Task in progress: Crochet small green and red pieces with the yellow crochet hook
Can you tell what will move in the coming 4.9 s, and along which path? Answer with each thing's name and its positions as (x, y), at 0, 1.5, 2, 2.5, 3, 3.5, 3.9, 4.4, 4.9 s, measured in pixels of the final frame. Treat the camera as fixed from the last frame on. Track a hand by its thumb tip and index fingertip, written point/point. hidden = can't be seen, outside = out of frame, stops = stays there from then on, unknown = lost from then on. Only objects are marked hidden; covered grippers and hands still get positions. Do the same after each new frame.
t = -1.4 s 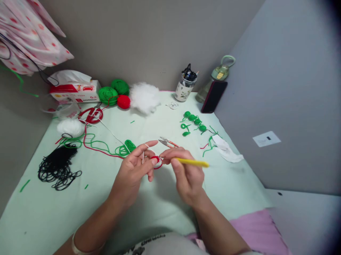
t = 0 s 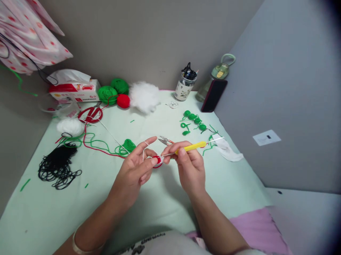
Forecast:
yellow crochet hook: (190, 148) (188, 146) (188, 171) (180, 171) (186, 155) (184, 151) (188, 149) (188, 166) (181, 169)
left hand: (159, 155)/(156, 138) (160, 156)/(161, 144) (159, 156)/(159, 144) (159, 156)/(161, 145) (161, 156)/(160, 142) (161, 159)/(162, 144) stops
right hand: (180, 149)/(171, 153) (179, 147)/(170, 152) (169, 161)/(160, 157) (167, 159)/(158, 156) (170, 154)/(163, 154) (172, 151)/(165, 154) (178, 149)/(169, 154) (170, 159)/(160, 156) (169, 158)/(160, 156)

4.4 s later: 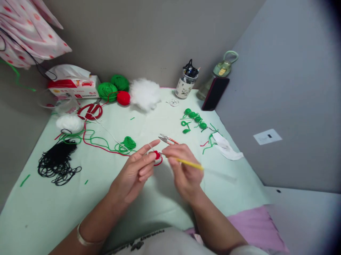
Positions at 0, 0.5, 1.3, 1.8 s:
yellow crochet hook: (188, 163) (181, 166) (171, 177) (183, 157)
right hand: (169, 156)/(160, 153) (168, 155)/(160, 153) (163, 162)/(153, 158) (164, 156)/(156, 153)

